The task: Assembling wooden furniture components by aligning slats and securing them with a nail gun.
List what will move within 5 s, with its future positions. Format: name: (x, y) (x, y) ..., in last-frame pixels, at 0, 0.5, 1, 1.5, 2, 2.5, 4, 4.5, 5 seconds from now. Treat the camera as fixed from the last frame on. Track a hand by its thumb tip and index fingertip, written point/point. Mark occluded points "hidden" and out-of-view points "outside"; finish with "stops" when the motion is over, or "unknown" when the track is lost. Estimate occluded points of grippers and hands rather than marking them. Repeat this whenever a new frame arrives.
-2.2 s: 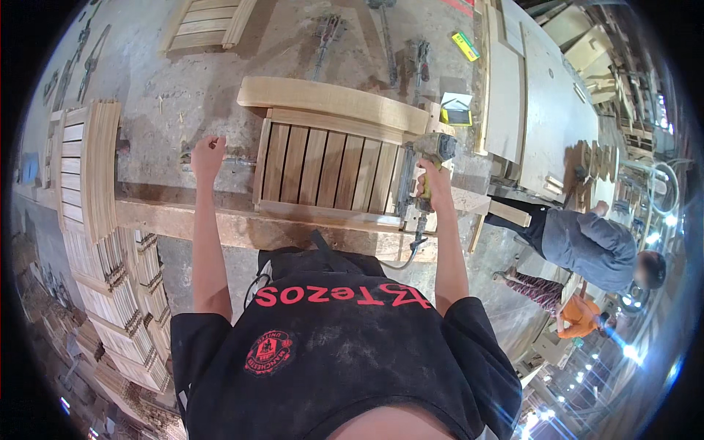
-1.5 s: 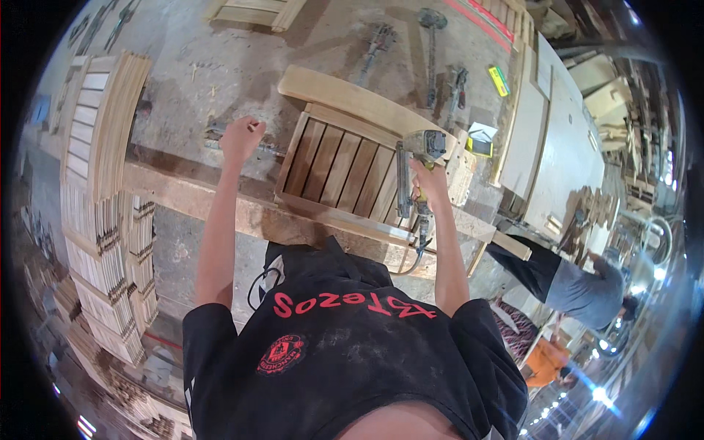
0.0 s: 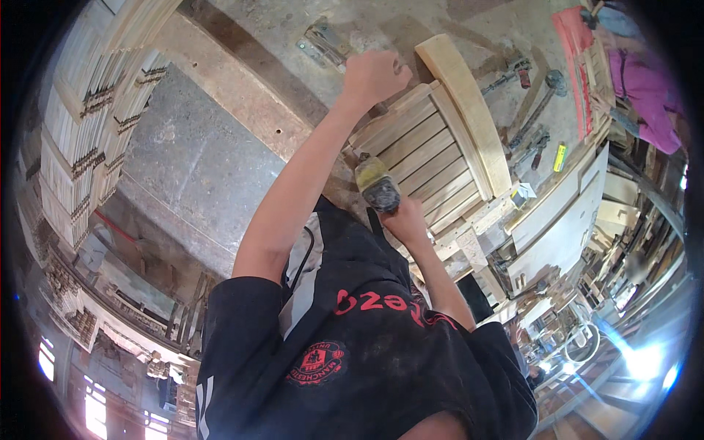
pneumatic nail gun: (377, 185) (385, 209) (388, 215) (401, 240) (410, 248) (424, 261) (464, 266) stops
red-handled toggle clamp: (330, 49) (332, 52) (336, 60) (339, 70) (342, 67) (346, 68) (323, 36) stops
red-handled toggle clamp: (508, 75) (508, 75) hidden hidden hidden hidden (501, 70) (526, 78) (526, 78)
left hand: (406, 71)/(392, 69) (402, 67)/(390, 63) (392, 61)/(380, 56) (380, 54)/(368, 48) (376, 55)/(368, 51) (376, 56)/(369, 55) (468, 51)/(477, 78) (605, 50)/(595, 66) (388, 141)/(369, 113)
right hand: (379, 210)/(387, 188) (384, 233)/(399, 206) (387, 237)/(402, 213) (403, 262)/(414, 241) (410, 268)/(421, 249) (420, 274)/(431, 259) (520, 164)/(510, 156) (531, 154)/(529, 157) unknown

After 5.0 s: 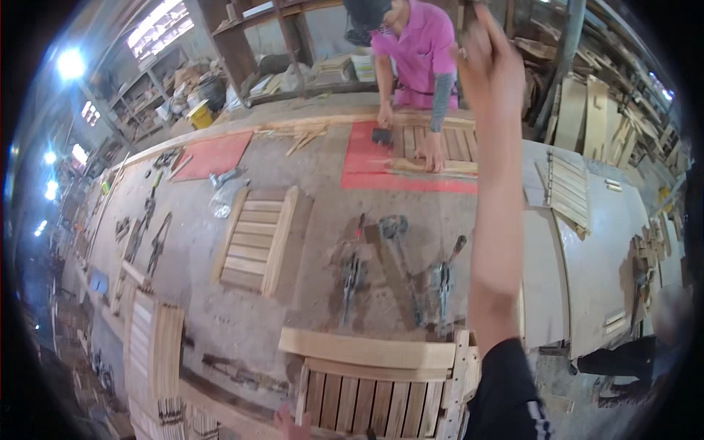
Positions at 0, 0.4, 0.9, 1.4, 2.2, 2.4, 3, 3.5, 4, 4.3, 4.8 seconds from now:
slatted wooden panel: (372, 403) (372, 403) (366, 398) (370, 400) (374, 426) (364, 403) (364, 409) (368, 404) (380, 404) (366, 393) (364, 398)
dark mallet: (403, 262) (403, 262) (403, 262) (403, 262) (403, 262) (403, 262) (403, 262) (403, 262) (406, 260) (439, 354) outside
left hand: (311, 412)/(291, 403) (314, 416)/(298, 405) (317, 418)/(304, 406) (323, 400)/(301, 382) (298, 363)/(307, 376) (299, 356)/(308, 370) (330, 391)/(337, 371) (317, 422)/(309, 412) (323, 412)/(318, 405) (323, 391)/(329, 378) (326, 386)/(333, 369)
right hand: (476, 58)/(468, 38) (399, 344)/(413, 325) (402, 360)/(420, 342) (402, 430)/(410, 418) outside/(433, 429) (405, 389)/(415, 374) (382, 394)/(397, 388) (391, 342)/(404, 333) (412, 274)/(419, 272) (454, 376)/(458, 375) outside

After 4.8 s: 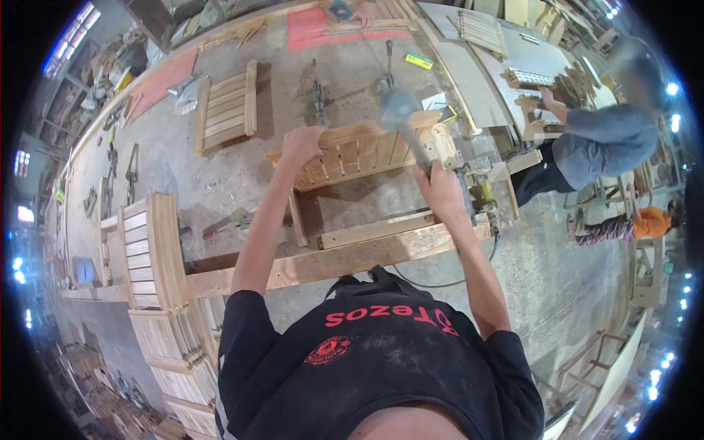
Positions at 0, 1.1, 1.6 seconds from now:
slatted wooden panel: (357, 152) (351, 152) (325, 164)
left hand: (322, 154)/(324, 137) (316, 149)/(314, 134) (290, 162)/(283, 145)
right hand: (419, 164)/(433, 173) (526, 117)/(517, 120) unknown

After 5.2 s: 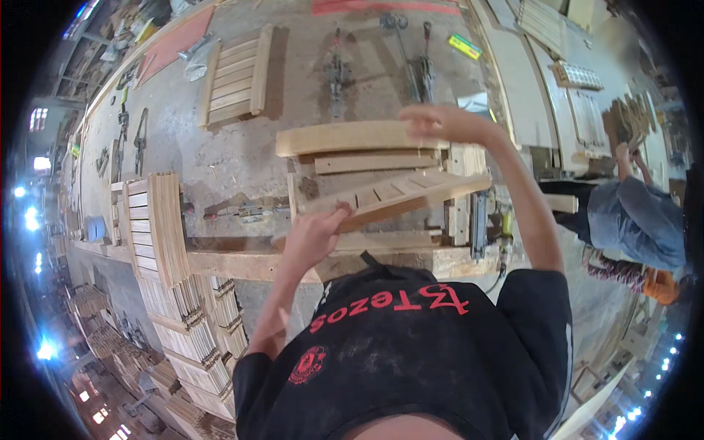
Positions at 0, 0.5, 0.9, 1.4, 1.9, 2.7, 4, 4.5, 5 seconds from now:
pneumatic nail gun: (487, 223) (487, 223) (487, 223) (487, 223) (487, 223) (487, 223) (487, 223) (502, 222) (440, 232)
slatted wooden panel: (391, 198) (389, 212) (377, 199) stops
left hand: (335, 235)/(345, 214) (320, 253)/(347, 236) (341, 246)/(350, 234) (337, 220)/(317, 204) (308, 219)/(295, 207) (362, 191)/(339, 178) (355, 192)/(332, 179) (366, 200)/(342, 173) (367, 201)/(347, 175)
right hand: (408, 141)/(404, 122) (420, 259)/(429, 231) (406, 248)/(409, 234) (414, 235)/(414, 232) (471, 222)/(471, 220) (364, 34)/(370, 39) (450, 135)/(459, 125) (515, 221)/(524, 212) (447, 245)/(448, 241)

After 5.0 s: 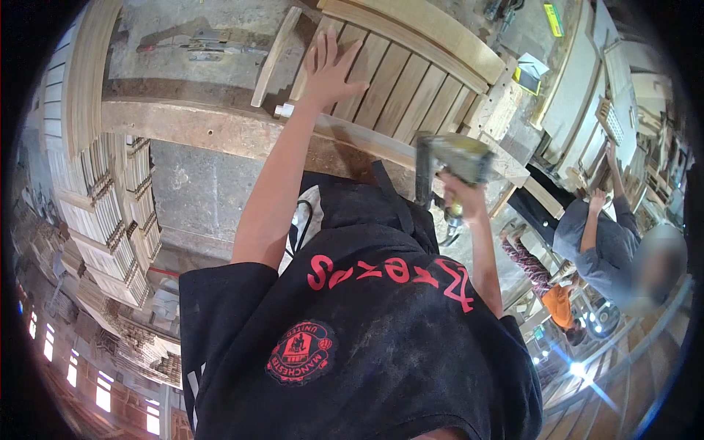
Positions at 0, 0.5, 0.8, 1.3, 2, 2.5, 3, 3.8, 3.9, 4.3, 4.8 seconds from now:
pneumatic nail gun: (451, 165) (400, 176) (410, 178) (459, 176) (384, 160) (348, 151) (466, 169) (508, 168) stops
slatted wooden panel: (391, 86) (391, 86) (391, 86) (391, 86) (391, 86) (391, 86) (391, 86) (391, 86) (391, 86) (391, 86) (373, 83)
left hand: (369, 84)/(360, 43) (356, 96)/(361, 46) (356, 95)/(362, 44) (354, 75)/(361, 47) (200, 113)/(181, 113) (214, 104)/(188, 105) (208, 111)/(181, 117) outside unknown
right hand: (444, 178)/(443, 172) (413, 192)/(417, 167) (421, 196)/(424, 170) (447, 192)/(456, 186) (390, 181)/(398, 161) (366, 175)/(376, 145) (459, 171)/(459, 168) (430, 100)/(430, 98) (443, 100)/(442, 98) (440, 41)/(452, 29) (458, 137)/(448, 127)

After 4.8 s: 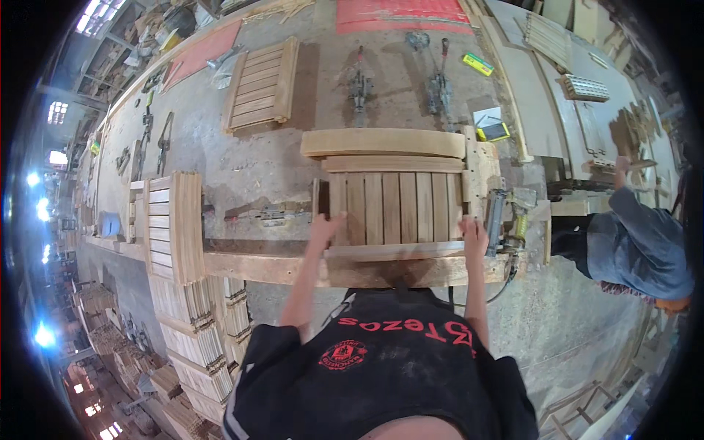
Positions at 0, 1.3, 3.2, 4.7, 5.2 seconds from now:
slatted wooden panel: (396, 209) (178, 218) (180, 209) stops
slatted wooden panel: (262, 85) (262, 85) (262, 85) (350, 171) (369, 205)
left hand: (341, 217)/(329, 219) (172, 260)/(186, 273) (173, 259)/(164, 259) (263, 216)/(288, 210) (304, 196)/(315, 193)
right hand: (470, 219)/(465, 217) (183, 153)/(188, 142) (231, 125)/(227, 114) (375, 258)/(379, 247) (388, 253)/(394, 237)

